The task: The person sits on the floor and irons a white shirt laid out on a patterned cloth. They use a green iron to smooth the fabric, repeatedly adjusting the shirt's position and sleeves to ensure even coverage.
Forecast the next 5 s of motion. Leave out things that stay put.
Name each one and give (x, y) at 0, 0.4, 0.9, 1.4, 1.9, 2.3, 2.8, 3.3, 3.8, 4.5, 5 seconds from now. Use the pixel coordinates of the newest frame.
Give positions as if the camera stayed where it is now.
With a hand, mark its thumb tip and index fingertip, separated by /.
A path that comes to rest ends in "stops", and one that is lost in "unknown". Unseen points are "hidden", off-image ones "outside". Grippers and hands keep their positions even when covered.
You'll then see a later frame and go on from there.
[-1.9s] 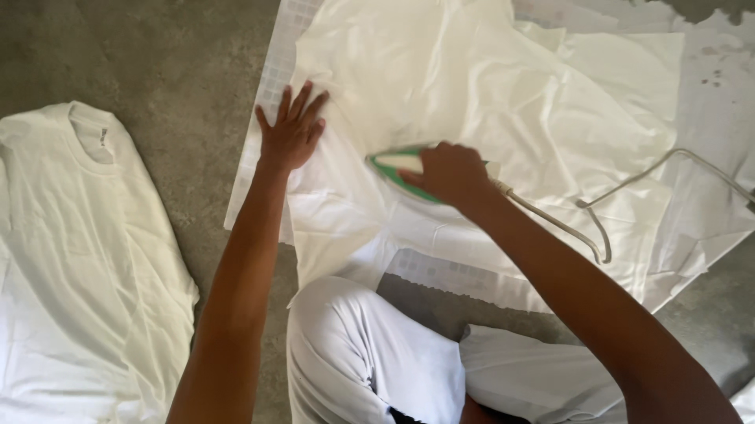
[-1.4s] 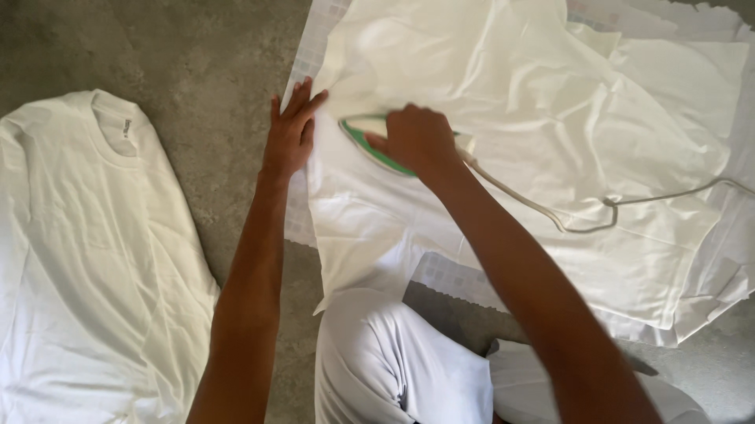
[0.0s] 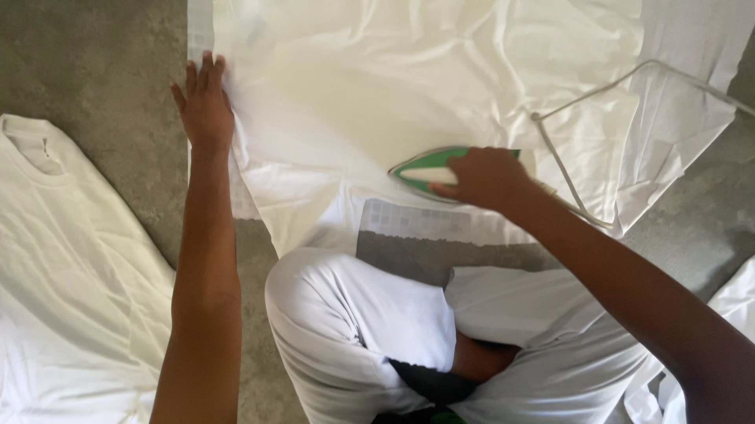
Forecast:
green and white iron: (452, 174) (432, 166) (499, 175) (579, 164) (584, 166) (569, 141) (483, 81) (480, 103) (543, 124) (623, 117) (560, 90)
left hand: (216, 87)/(219, 57) (314, 140)/(314, 108) (325, 157)/(322, 120) (326, 155)/(325, 116) (327, 150)/(325, 112) (324, 146)/(324, 107) stops
right hand: (431, 182)/(468, 181) (402, 174)/(435, 165) (460, 188)/(489, 174) (553, 175)/(577, 164) (560, 173)/(577, 164) (541, 140)/(563, 138) (448, 67)/(483, 75) (450, 88)/(481, 91) (516, 123)/(540, 119) (589, 117)/(606, 115) (530, 82)/(554, 83)

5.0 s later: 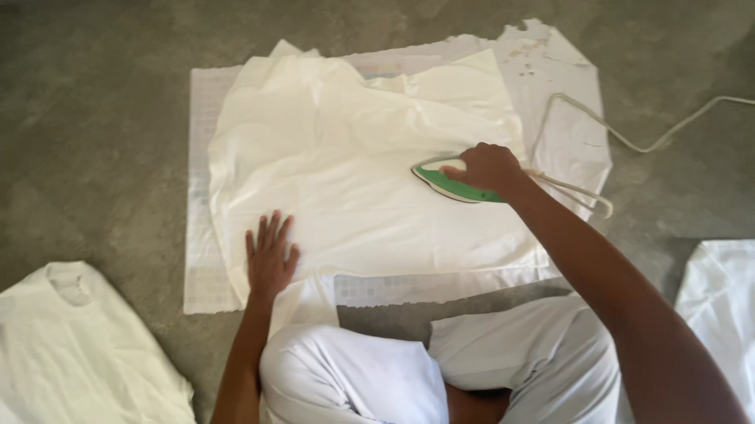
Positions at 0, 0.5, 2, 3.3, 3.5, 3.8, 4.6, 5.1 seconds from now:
green and white iron: (464, 178) (356, 181) (339, 152) (511, 146) (499, 151) (486, 152) (485, 121) (485, 104)
left hand: (295, 250)/(291, 219) (291, 250)/(262, 220) (275, 250)/(247, 221) (275, 248)/(249, 221) (273, 246)/(247, 221) (344, 185)/(344, 164) (441, 64)/(440, 58) (445, 45)/(450, 29)
right hand: (437, 177)/(461, 172) (323, 176)/(359, 167) (312, 142)/(345, 135) (487, 148)/(506, 139) (480, 152)/(497, 143) (467, 150)/(489, 145) (463, 109)/(495, 117) (462, 90)/(490, 99)

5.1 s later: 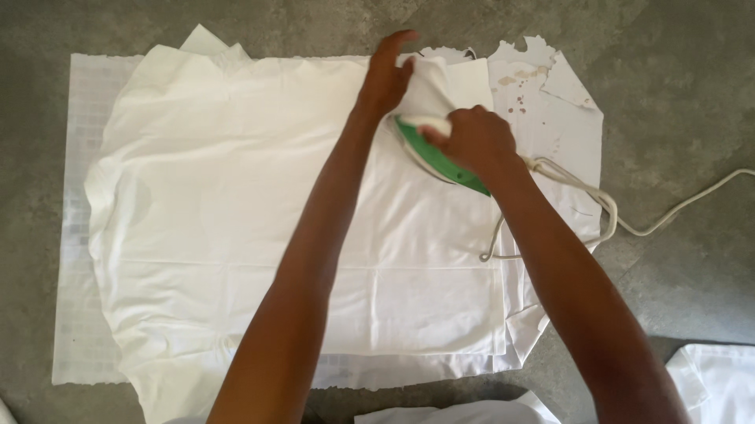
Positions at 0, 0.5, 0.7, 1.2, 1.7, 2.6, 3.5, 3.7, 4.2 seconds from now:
green and white iron: (447, 152) (402, 139) (388, 121) (380, 147) (262, 151) (182, 154) (481, 222) (448, 258) (634, 284)
left hand: (407, 59)/(414, 39) (376, 199)/(385, 193) (413, 250)/(421, 219) (304, 245)/(313, 224) (149, 222)/(126, 191) (146, 221)/(118, 195) (154, 224)/(129, 199) (153, 227)/(132, 199) (156, 219)/(136, 189)
right hand: (418, 132)/(455, 143) (368, 124)/(403, 118) (355, 110)/(391, 104) (346, 138)/(378, 123) (217, 142)/(271, 127) (135, 140)/(191, 130) (454, 214)/(492, 216) (426, 261)/(458, 249) (644, 266)/(643, 277)

